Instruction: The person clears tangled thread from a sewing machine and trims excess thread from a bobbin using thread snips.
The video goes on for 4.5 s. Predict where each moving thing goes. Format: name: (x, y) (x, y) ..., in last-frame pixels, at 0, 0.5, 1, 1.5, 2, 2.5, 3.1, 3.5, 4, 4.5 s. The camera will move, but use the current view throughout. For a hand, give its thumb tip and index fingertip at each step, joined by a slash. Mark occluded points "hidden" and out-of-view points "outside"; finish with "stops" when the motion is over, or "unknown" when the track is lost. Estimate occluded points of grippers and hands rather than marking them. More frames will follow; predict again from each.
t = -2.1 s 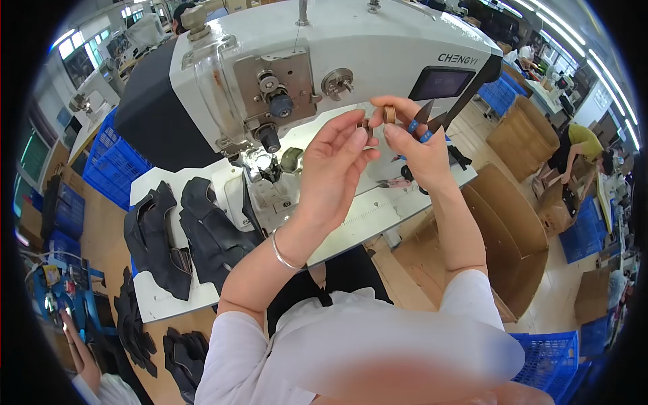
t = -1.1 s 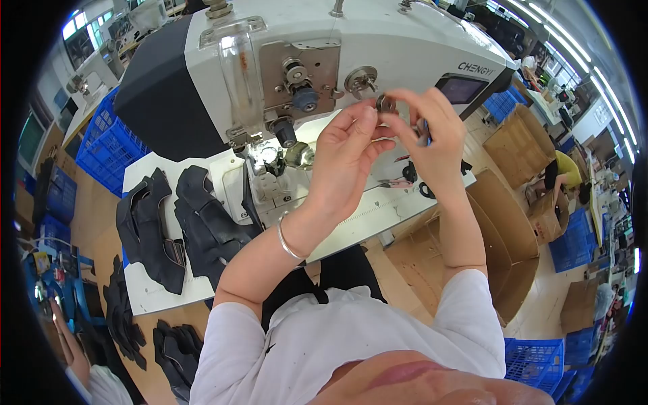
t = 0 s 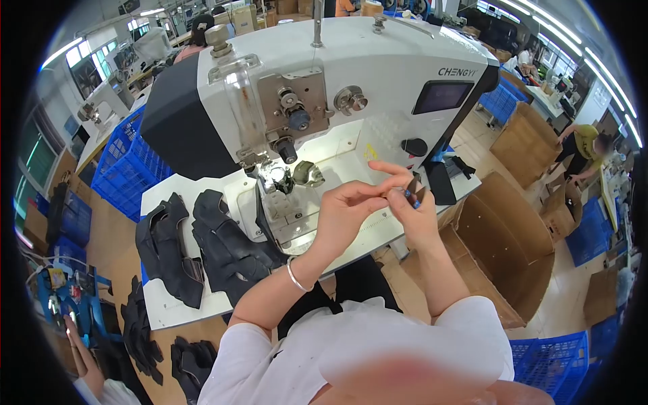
blue-handled thread snips: (413, 197) (431, 5) (501, 53) (360, 147) (374, 134) (389, 116) (400, 108) (374, 132) (368, 134) (368, 117)
bobbin full of tan thread: hidden hidden hidden hidden hidden (365, 200) (292, 182) (291, 177) (292, 181) (294, 214)
left hand: (382, 202)/(381, 187) (396, 221)/(400, 214) (406, 235)/(410, 228) (385, 241)/(388, 233) (361, 216)/(362, 209) (359, 195)/(363, 189) (272, 178)/(287, 165) (271, 176)/(287, 163) (273, 180)/(289, 167) (271, 205)/(290, 171)
right hand: (402, 188)/(387, 185) (406, 5)/(401, 6) (473, 44)/(470, 28) (362, 137)/(352, 126) (368, 132)/(365, 118) (371, 122)/(373, 111) (382, 104)/(377, 93) (370, 124)/(363, 114) (362, 132)/(365, 122) (364, 114)/(371, 107)

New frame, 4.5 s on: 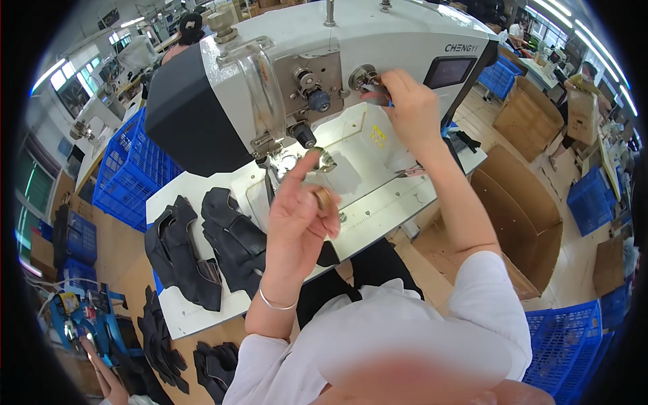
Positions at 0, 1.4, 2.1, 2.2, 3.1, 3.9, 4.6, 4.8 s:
blue-handled thread snips: (381, 95) (388, 96) (379, 226) (365, 236) (320, 267) (294, 301) (272, 318) (269, 320)
bobbin full of tan thread: (321, 199) (382, 203) (362, 229) (352, 244) (314, 271) (288, 305) (271, 323) (268, 324)
left hand: (299, 193)/(311, 155) (367, 202)/(371, 198) (342, 249)/(340, 247) (327, 256)/(321, 246) (289, 301)/(270, 288) (191, 341)/(199, 324) (211, 374)/(214, 368) (212, 375)/(215, 371)
right hand: (376, 93)/(383, 85) (380, 105)/(382, 85) (366, 229)/(357, 230) (359, 240)/(348, 243) (314, 270)/(315, 272) (288, 304)/(289, 305) (268, 321)/(272, 323) (266, 324)/(270, 324)

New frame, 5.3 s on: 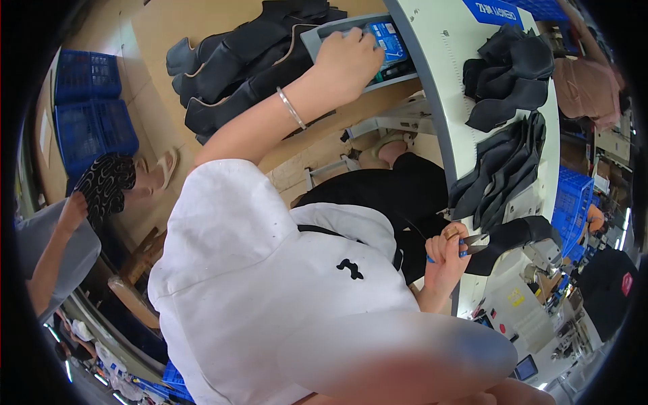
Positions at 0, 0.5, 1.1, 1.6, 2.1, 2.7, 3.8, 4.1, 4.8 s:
blue-handled thread snips: (465, 247) (468, 241) (480, 254) (483, 276) (482, 297) (458, 358) (471, 352) (417, 393) (477, 307)
bobbin full of tan thread: (451, 233) (455, 229) (470, 226) (485, 249) (485, 249) (485, 252) (482, 267) (483, 264) (478, 272)
gray plastic drawer: (356, 56) (356, 56) (368, 50) hidden hidden hidden hidden hidden hidden
light blue plastic packet: (361, 59) (372, 60) (389, 58) hidden hidden hidden hidden hidden hidden
loose tan thread: hidden hidden hidden hidden (483, 264) (450, 261) hidden hidden (477, 283)
left hand: (355, 66)/(372, 53) (365, 55)/(372, 50) (394, 70)/(342, 34) (480, 169)/(481, 121) (475, 252)/(494, 242) (475, 253)/(494, 248) (475, 267)/(492, 264) (475, 264)/(492, 261) (470, 267)/(485, 266)
right hand: (458, 235)/(449, 229) (462, 230)/(451, 225) (462, 228)/(478, 226) (478, 249)/(490, 254) (482, 272)/(488, 275) (468, 369)/(467, 366) (487, 364)/(481, 365) (424, 401)/(423, 399) (474, 292)/(468, 290)

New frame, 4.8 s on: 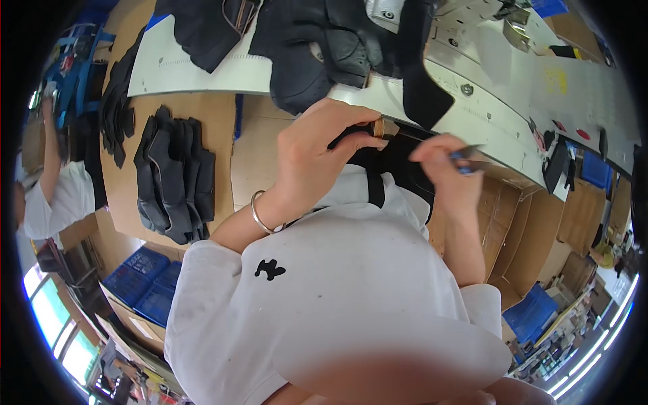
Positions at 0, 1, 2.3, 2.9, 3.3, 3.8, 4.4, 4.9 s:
blue-handled thread snips: (463, 160) (455, 176) (572, 252) (539, 214) (463, 184) (570, 258) (569, 260) (559, 234)
bobbin full of tan thread: (379, 129) (399, 144) (369, 139) (390, 143) (419, 159) (396, 145) (392, 145) (385, 146)
loose tan thread: (407, 137) hidden hidden (428, 163) (423, 173) (418, 183) (422, 157) (436, 163)
left hand: (363, 136)/(369, 115) (389, 152)/(395, 132) (360, 147)/(364, 127) (381, 153)/(389, 133) (405, 166)/(417, 147) (385, 154)/(394, 135) (383, 154)/(391, 134) (378, 157)/(385, 136)
right hand: (427, 148)/(417, 154) (427, 171)/(429, 126) (585, 258)/(590, 251) (565, 203)/(568, 199) (452, 181)/(452, 148) (589, 268)/(589, 258) (587, 264)/(588, 258) (581, 235)/(577, 237)

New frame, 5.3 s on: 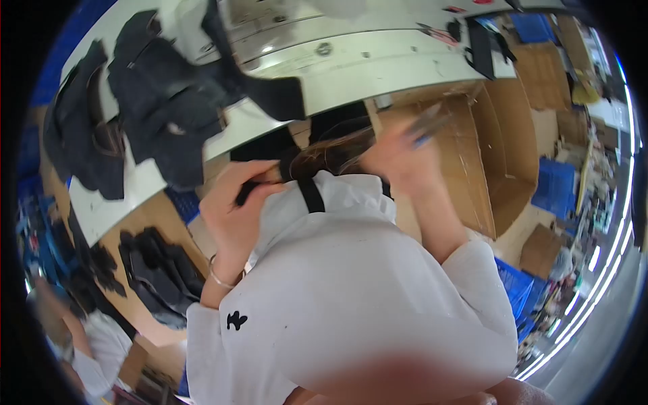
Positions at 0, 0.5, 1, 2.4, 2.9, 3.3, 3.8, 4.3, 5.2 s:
blue-handled thread snips: (421, 130) (373, 168) (341, 168) (370, 167) (564, 174) (393, 148) (561, 175) (349, 182) (404, 156)
bobbin full of tan thread: (275, 173) (287, 176) (307, 171) (288, 172) (251, 178) (297, 179) (241, 179) (305, 180) (300, 183)
loose tan thread: (329, 150) (324, 171) (326, 139) (314, 151) (316, 163) (318, 172) (319, 158) (319, 144) (331, 141)
left hand: (270, 187)/(268, 166) (288, 190)/(285, 168) (301, 181)/(295, 160) (281, 185)/(276, 165) (250, 192)/(241, 173) (289, 193)/(285, 171) (241, 191)/(230, 175) (296, 190)/(292, 172) (290, 191)/(289, 170)
right hand: (384, 139)/(376, 139) (349, 185)/(337, 184) (320, 190)/(304, 169) (333, 187)/(328, 178) (578, 171)/(576, 166) (366, 148)/(351, 126) (580, 168)/(578, 162) (341, 190)/(319, 166) (365, 171)/(360, 154)

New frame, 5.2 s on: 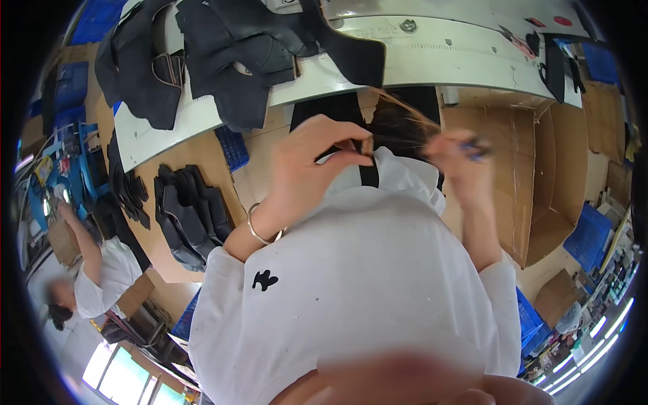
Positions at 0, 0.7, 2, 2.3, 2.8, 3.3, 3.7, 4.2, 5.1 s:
blue-handled thread snips: (473, 149) (569, 195) outside outside (494, 173) (491, 145) (485, 107) (473, 226) (513, 154)
bobbin full of tan thread: (367, 147) (381, 93) outside outside stops
loose tan thread: (407, 113) (585, 232) hidden hidden hidden hidden hidden (452, 196) (442, 104)
left hand: (355, 152)/(360, 130) (374, 98)/(374, 65) outside (438, 1)/(450, 10) (438, 2)/outside (462, 12)/(467, 21) (452, 217)/(457, 217) (417, 19)/outside (484, 166)/(484, 155)
right hand: (433, 153)/(431, 134) (580, 170)/(582, 158) unknown

